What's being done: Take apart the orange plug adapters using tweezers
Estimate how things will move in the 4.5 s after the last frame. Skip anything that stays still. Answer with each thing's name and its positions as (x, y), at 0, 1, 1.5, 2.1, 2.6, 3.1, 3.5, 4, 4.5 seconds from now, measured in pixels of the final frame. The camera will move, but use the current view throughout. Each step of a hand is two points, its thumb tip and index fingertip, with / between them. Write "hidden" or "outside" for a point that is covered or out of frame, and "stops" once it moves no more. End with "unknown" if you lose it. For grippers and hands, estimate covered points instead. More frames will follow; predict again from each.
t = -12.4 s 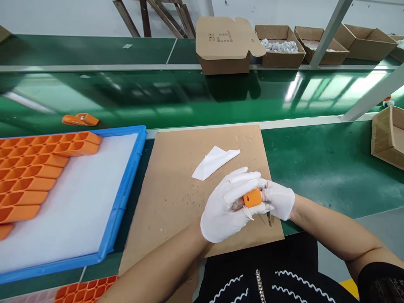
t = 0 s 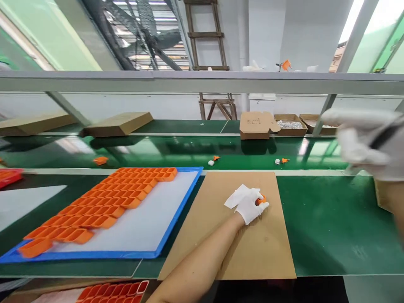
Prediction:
orange adapter housing shell: (260, 200) (255, 198) (252, 197) (255, 197) stops
orange two-pin plug with wired circuit board: (282, 161) (273, 178) (265, 212) (266, 214) (272, 208) (277, 195) stops
metal tweezers: hidden (279, 168) (280, 202) (279, 206) (276, 213) (285, 201) stops

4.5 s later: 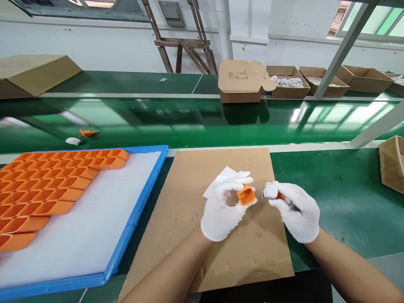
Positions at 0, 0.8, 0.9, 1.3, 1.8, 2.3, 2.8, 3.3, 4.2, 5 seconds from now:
orange adapter housing shell: (246, 195) (248, 198) (250, 201) (250, 204) (250, 204) (252, 205) (251, 203) (255, 212) (249, 205) (253, 207)
orange two-pin plug with wired circuit board: (274, 193) (271, 201) (269, 202) (265, 205) (264, 204) (263, 205) (264, 203) (270, 200) (264, 207) (264, 207)
metal tweezers: (294, 207) (291, 217) (290, 216) (287, 221) (285, 227) (282, 233) (283, 222) (286, 228) (291, 240) (281, 240)
left hand: (251, 200)/(244, 191) (254, 202)/(252, 191) (252, 202)/(255, 192) (249, 203)/(258, 193) (246, 204)/(259, 194) (244, 203)/(260, 195) (251, 201)/(260, 193) (260, 214)/(265, 206) (252, 203)/(257, 196) (250, 206)/(263, 199)
right hand: (272, 201)/(275, 187) (273, 206)/(271, 192) (272, 207)/(268, 191) (271, 210)/(262, 194) (269, 208)/(264, 193) (280, 210)/(261, 202) (269, 206)/(261, 194) (271, 205)/(270, 191) (269, 211)/(266, 195) (271, 213)/(262, 194)

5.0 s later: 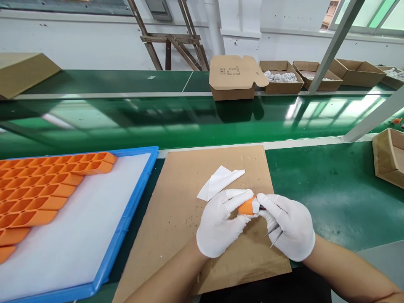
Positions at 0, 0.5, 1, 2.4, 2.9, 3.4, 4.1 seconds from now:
orange adapter housing shell: (247, 206) (250, 203) (249, 208) (253, 212) (254, 220) (255, 216) (246, 201)
orange two-pin plug with wired circuit board: (258, 206) (265, 201) (267, 203) (268, 224) hidden hidden (250, 225)
metal tweezers: (276, 238) (280, 217) hidden hidden hidden (273, 211) (272, 189)
left hand: (245, 206)/(257, 197) (249, 204)/(257, 194) (251, 208)/(259, 196) (263, 216)/(267, 203) (269, 230)/(269, 207) (265, 223)/(263, 206) (251, 209)/(255, 191)
right hand: (266, 212)/(256, 193) (258, 209)/(256, 189) (259, 209)/(252, 206) (257, 212)/(253, 217) unknown

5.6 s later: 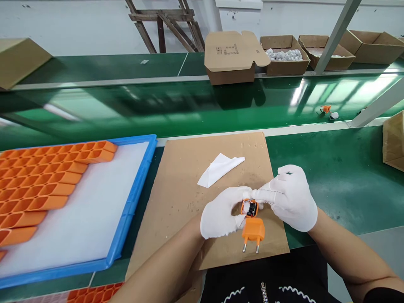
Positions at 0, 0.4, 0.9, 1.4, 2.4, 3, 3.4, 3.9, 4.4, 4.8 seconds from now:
orange adapter housing shell: (250, 208) (251, 209) (251, 208) (251, 208) (247, 187) (251, 196) stops
orange two-pin plug with wired circuit board: (253, 226) (255, 228) (256, 227) (257, 226) (255, 207) (241, 216) (244, 214) (246, 214) stops
metal tweezers: (270, 191) (269, 195) (270, 191) (270, 188) (286, 176) (279, 182) (278, 184) stops
left hand: (251, 217)/(258, 212) (249, 220)/(254, 214) (250, 223)/(257, 213) (251, 222)/(256, 213) (252, 195)/(253, 175) (254, 192)/(258, 192) (257, 207)/(264, 193) (259, 211)/(264, 196) (258, 207)/(263, 197) (256, 204)/(259, 198)
right hand: (270, 189)/(252, 196) (270, 190)/(249, 198) (271, 190)/(252, 195) (268, 190)/(254, 196) (274, 171)/(265, 161) (275, 178)/(256, 179) (275, 178)/(260, 181) (275, 177)/(259, 183) (273, 180)/(258, 185) (276, 181)/(260, 182)

